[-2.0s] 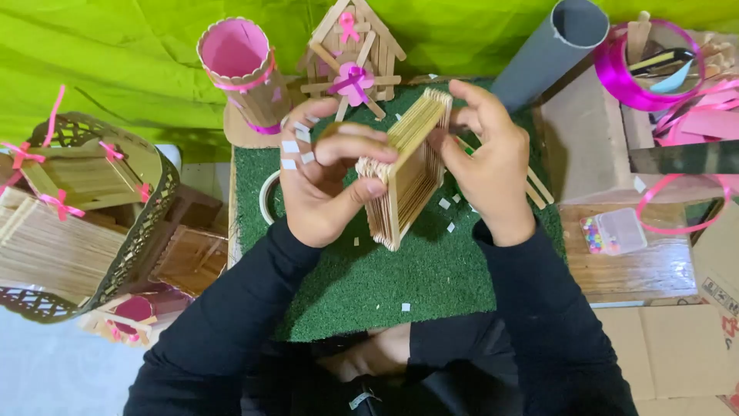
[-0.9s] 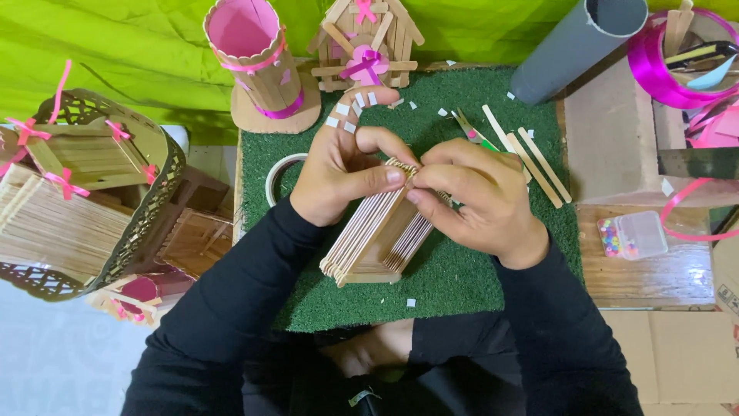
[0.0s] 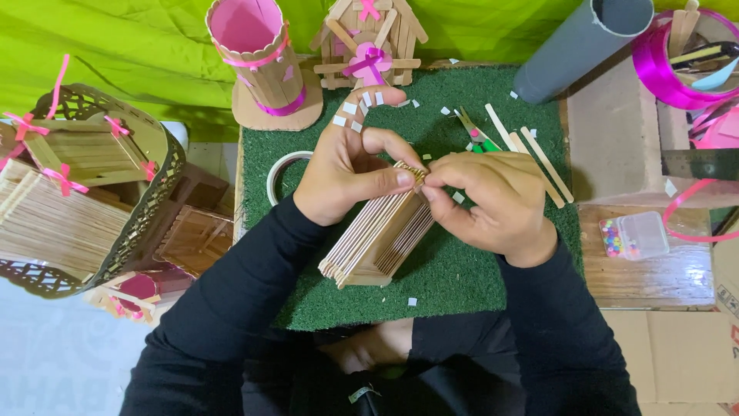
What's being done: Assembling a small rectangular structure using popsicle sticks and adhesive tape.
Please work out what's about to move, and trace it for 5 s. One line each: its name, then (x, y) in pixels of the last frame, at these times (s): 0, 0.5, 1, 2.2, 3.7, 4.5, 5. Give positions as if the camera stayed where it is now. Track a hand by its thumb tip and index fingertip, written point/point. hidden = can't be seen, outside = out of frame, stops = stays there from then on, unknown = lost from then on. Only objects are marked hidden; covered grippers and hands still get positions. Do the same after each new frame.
square popsicle stick box: (379, 226) (382, 229) (382, 232) (374, 223) (376, 226) (381, 144) (385, 194)
left hand: (413, 179)/(404, 99) (416, 182)/(408, 106) (416, 188)/(408, 104) (413, 172)/(400, 99) (414, 175)/(400, 100) (333, 97)/(336, 77) (363, 123)/(334, 51)
right hand: (425, 184)/(429, 180) (433, 183)/(438, 188) (428, 178)/(435, 182) (419, 177)/(425, 179) (431, 170)/(436, 184) (472, 124)/(472, 119) (423, 147)/(424, 152)

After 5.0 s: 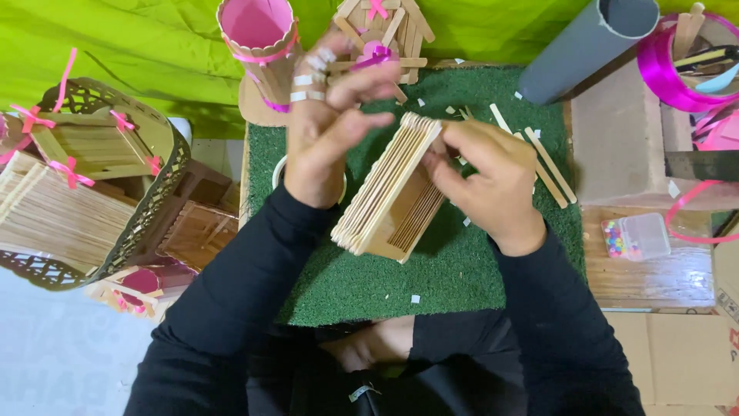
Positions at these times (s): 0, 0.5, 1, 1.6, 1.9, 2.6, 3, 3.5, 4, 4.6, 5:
square popsicle stick box: (393, 190) (386, 195) (390, 200) (381, 205) (379, 206) (382, 218) (384, 221) (386, 222) (382, 220) (375, 219) (378, 206)
left hand: (373, 118)/(345, 46) (401, 148)/(390, 68) (404, 155)/(387, 71) (410, 162)/(387, 78) (415, 166)/(393, 87) (420, 176)/(402, 93) (422, 181)/(407, 95) (425, 183)/(407, 95) (415, 167)/(407, 99) (411, 152)/(419, 142) (416, 135)/(419, 108)
right hand: (431, 143)/(432, 148) (425, 160)/(427, 160) (427, 167)/(423, 150) (419, 173)/(424, 157) (420, 175)/(427, 165) (438, 170)/(438, 168) (444, 172)/(448, 185) (437, 170)/(444, 168) (434, 166)/(436, 165) (427, 160)/(427, 164) (430, 143)/(431, 146)

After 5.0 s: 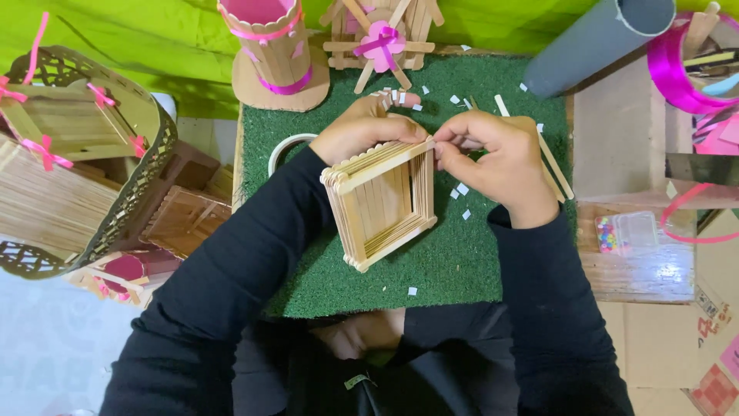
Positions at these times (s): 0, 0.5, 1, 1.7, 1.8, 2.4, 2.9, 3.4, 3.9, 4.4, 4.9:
square popsicle stick box: (381, 201) (379, 196) (379, 198) (382, 202) (382, 202) (377, 200) (380, 203) (379, 204) (379, 202) (386, 196) (403, 184)
left hand: (423, 129)/(425, 99) (423, 132)/(431, 108) (417, 131)/(419, 105) (418, 132)/(420, 105) (419, 134)/(420, 106) (416, 126)/(422, 101) (417, 135)/(420, 103) (417, 136)/(419, 104) (416, 134)/(417, 105) (422, 128)/(422, 86) (435, 139)/(409, 58)
right hand: (439, 138)/(440, 141) (439, 135)/(441, 136) (439, 135)/(435, 142) (442, 135)/(440, 143) (444, 135)/(440, 144) (440, 131)/(437, 140) (433, 139)/(429, 150) (435, 138)/(429, 153) (432, 138)/(429, 149) (431, 136)/(435, 143) (448, 142)/(452, 142)

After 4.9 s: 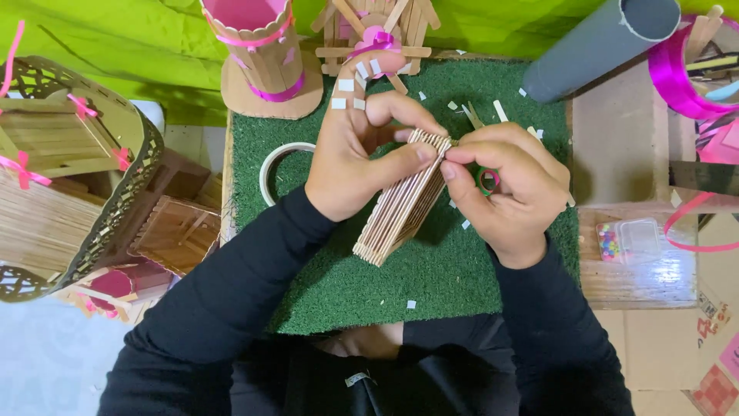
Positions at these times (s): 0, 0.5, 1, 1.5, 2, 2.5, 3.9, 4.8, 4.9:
square popsicle stick box: (402, 199) (423, 194) (424, 200) (420, 195) (426, 197) (428, 198) (432, 190) stops
left hand: (434, 151)/(406, 67) (450, 188)/(413, 107) (451, 187)/(414, 103) (447, 181)/(406, 100) (448, 178)/(403, 97) (451, 184)/(404, 99) (454, 182)/(405, 102) (452, 192)/(415, 113) (454, 193)/(415, 111)
right hand: (448, 155)/(452, 155) (462, 179)/(469, 189) (467, 181)/(468, 192) (458, 183)/(461, 185) (467, 177)/(465, 175) (465, 180)/(467, 177) (463, 175)/(468, 171) (474, 188)/(475, 190) (475, 186)/(474, 192)

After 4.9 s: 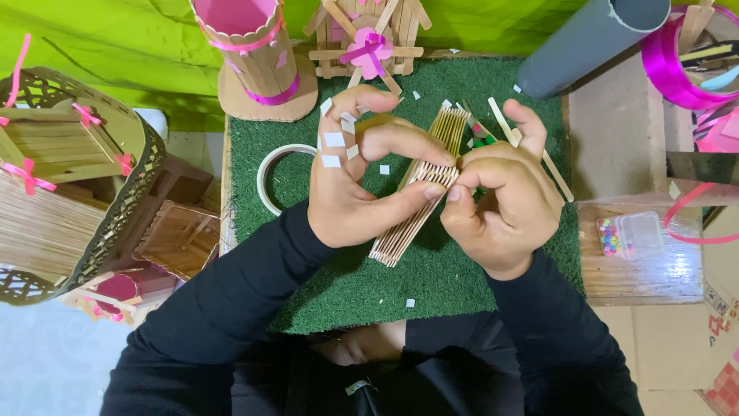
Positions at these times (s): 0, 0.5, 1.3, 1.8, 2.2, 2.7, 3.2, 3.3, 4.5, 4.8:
square popsicle stick box: (420, 187) (419, 183) (418, 172) (409, 162) (367, 138) (389, 171) (384, 173) (383, 174) (416, 101) (414, 100)
left hand: (439, 186)/(396, 104) (439, 186)/(397, 107) (437, 189)/(397, 116) (404, 136)/(349, 61) (310, 65)/(303, 21) (383, 107)/(409, 94) (380, 102)/(396, 89) (380, 102)/(398, 92) (374, 99)/(321, 59) (373, 97)/(322, 56)
right hand: (459, 178)/(462, 185) (458, 178)/(460, 184) (459, 171)/(460, 183) (491, 157)/(490, 178) (514, 121)/(494, 98) (427, 123)/(433, 128) (420, 129)/(433, 133) (420, 128)/(433, 136) (461, 105)/(475, 128) (460, 104)/(471, 132)

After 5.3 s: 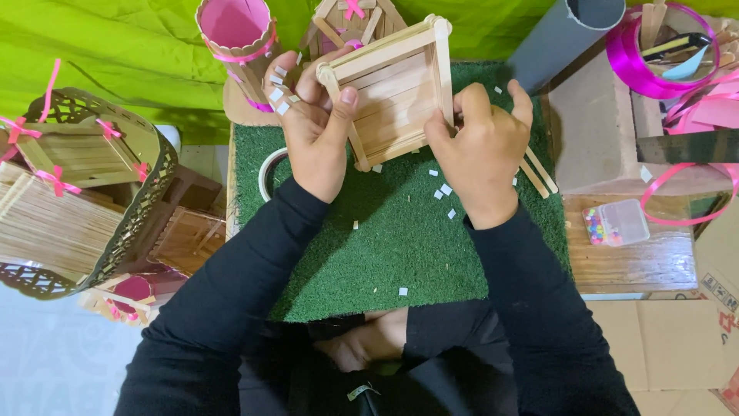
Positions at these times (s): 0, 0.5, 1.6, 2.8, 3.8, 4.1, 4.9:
square popsicle stick box: (389, 95) (386, 94) (407, 139) (407, 133) (411, 135) (404, 129) (398, 125)
pale popsicle stick: hidden hidden (477, 53) (448, 49) (466, 43) (521, 40) (519, 133)
left hand: (348, 91)/(302, 60) (341, 86)/(296, 53) (373, 100)/(353, 62) (374, 100)/(357, 57) (377, 105)/(355, 57) (371, 96)/(351, 54) (363, 93)/(339, 57)
right hand: (454, 112)/(459, 123) (448, 112)/(456, 126) (500, 64)/(488, 49) (461, 61)/(469, 51) (479, 54)/(487, 37) (532, 71)/(534, 49) (519, 139)/(528, 146)

